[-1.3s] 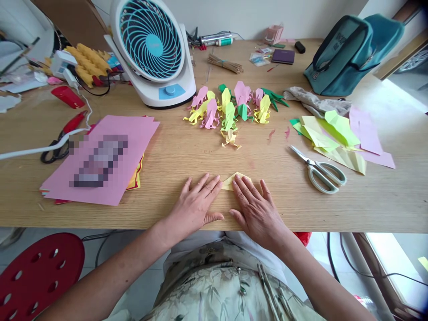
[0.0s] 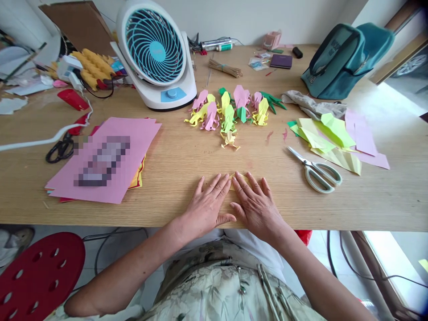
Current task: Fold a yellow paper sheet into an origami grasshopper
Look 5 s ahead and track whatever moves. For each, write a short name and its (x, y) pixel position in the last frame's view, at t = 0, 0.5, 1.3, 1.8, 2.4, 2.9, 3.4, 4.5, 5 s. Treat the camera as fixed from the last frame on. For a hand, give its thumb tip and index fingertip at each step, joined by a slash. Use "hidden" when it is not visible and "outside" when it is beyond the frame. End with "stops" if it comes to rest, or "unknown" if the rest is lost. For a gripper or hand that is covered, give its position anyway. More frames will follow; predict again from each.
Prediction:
folded yellow origami paper: (232, 182) (239, 182) (239, 181) (227, 149) (232, 150) (230, 146) (230, 145) (231, 150) (235, 162)
left hand: (240, 219)/(234, 182) (237, 217)/(232, 183) (235, 189)/(238, 173) (221, 138)/(226, 150) (225, 141)/(231, 137) (232, 149)/(227, 160) (234, 152)/(232, 156) (234, 153)/(234, 158) (238, 157)/(242, 167)
right hand: (233, 203)/(232, 179) (253, 194)/(255, 173) (243, 180)/(239, 171) (234, 151)/(236, 151) (223, 164)/(228, 174) (231, 158)/(228, 168) (231, 160)/(230, 166) (239, 156)/(233, 155) (240, 156)/(240, 160)

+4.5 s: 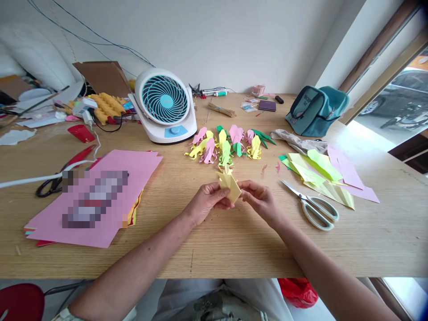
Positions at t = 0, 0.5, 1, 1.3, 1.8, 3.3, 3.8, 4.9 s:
folded yellow origami paper: (231, 187) (234, 200) (233, 192) (233, 195) (225, 188) (223, 190) (229, 195) (230, 197)
left hand: (234, 191)/(234, 194) (238, 197)/(241, 204) (236, 195)/(229, 196) (238, 199)/(233, 191) (234, 191)/(229, 190) (231, 188)/(224, 191) (237, 195)/(231, 197) (237, 201)/(233, 196)
right hand: (238, 193)/(232, 191) (239, 195)/(240, 197) (237, 191)/(242, 194) (236, 192)/(242, 195) (227, 203)/(233, 208) (227, 210)/(229, 219) (225, 208)/(231, 219) (236, 195)/(238, 201)

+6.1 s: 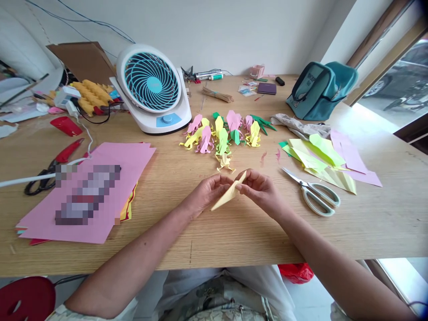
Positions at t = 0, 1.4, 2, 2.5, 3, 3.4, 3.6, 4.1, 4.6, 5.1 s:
folded yellow origami paper: (229, 193) (237, 217) (239, 215) (239, 216) (239, 217) (240, 215) (240, 212) (228, 183) (229, 180) (231, 180)
left hand: (234, 186)/(235, 185) (229, 215)/(238, 215) (234, 216)/(235, 221) (234, 212)/(234, 217) (234, 212)/(236, 214) (235, 215)/(237, 217) (235, 211)/(236, 213) (234, 179)/(222, 175) (226, 176)/(221, 174) (225, 182)/(224, 164)
right hand: (238, 187)/(239, 186) (247, 212)/(244, 214) (250, 224)/(246, 226) (251, 215)/(248, 217) (248, 219)/(244, 218) (249, 217)/(248, 209) (250, 216)/(249, 214) (236, 174)/(235, 167) (232, 177)/(232, 171) (232, 177)/(228, 173)

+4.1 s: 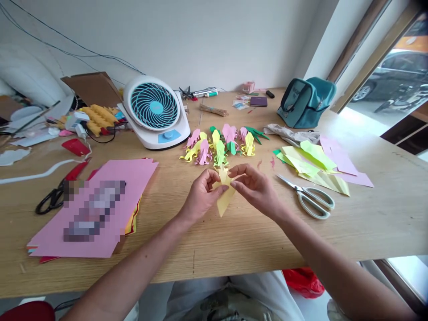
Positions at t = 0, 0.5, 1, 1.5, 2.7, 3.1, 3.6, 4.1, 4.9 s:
left hand: (230, 188)/(219, 184) (223, 185)/(218, 184) (222, 191)/(221, 174) (216, 188)/(222, 187) (222, 193)/(220, 189) (223, 194)/(220, 191) (221, 195)/(217, 197) (217, 195)/(214, 197) (220, 198)/(218, 187)
right hand: (231, 183)/(231, 177) (228, 186)/(228, 181) (228, 187)/(225, 182) (227, 193)/(220, 182) (224, 198)/(215, 183) (224, 198)/(214, 187) (227, 196)/(217, 184) stops

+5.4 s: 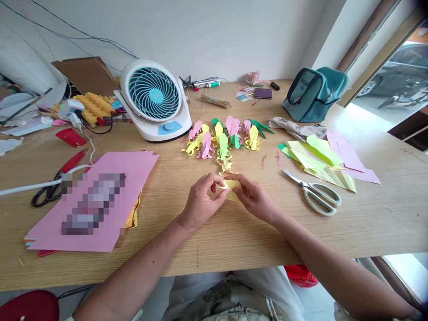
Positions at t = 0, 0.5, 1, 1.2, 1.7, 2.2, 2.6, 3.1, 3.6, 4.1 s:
left hand: (223, 189)/(223, 187) (224, 189)/(230, 178) (221, 187)/(223, 177) (221, 186)/(223, 175) (223, 187)/(222, 171) (227, 191)/(229, 175) (229, 191)/(230, 177) (229, 193)/(229, 180) (229, 190)/(223, 180) (227, 185)/(224, 176)
right hand: (233, 189)/(225, 180) (232, 190)/(225, 182) (230, 191)/(223, 178) (230, 191)/(223, 179) (226, 192)/(225, 183) (227, 196)/(230, 198) (225, 196)/(225, 196) (227, 198)/(221, 196) (223, 199)/(229, 202) (225, 196)/(233, 199)

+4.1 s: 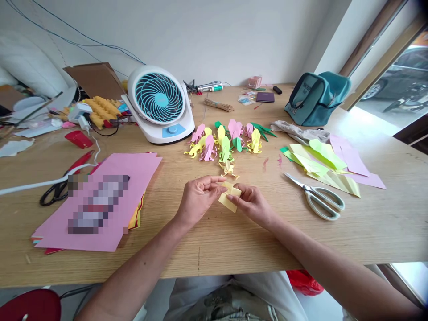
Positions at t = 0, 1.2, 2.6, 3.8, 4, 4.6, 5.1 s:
folded yellow origami paper: (229, 196) (228, 200) (229, 193) (232, 187) (228, 190) (231, 200) (229, 198)
left hand: (229, 188)/(226, 179) (231, 192)/(225, 197) (225, 181)/(220, 192) (229, 186)/(221, 170) (230, 187)/(223, 176) (236, 195)/(226, 200) (235, 194)/(226, 198)
right hand: (227, 198)/(235, 201) (223, 204)/(229, 207) (227, 198)/(227, 205) (232, 192)/(240, 191) (228, 195)/(237, 195) (231, 191)/(235, 191) (240, 179)/(239, 186)

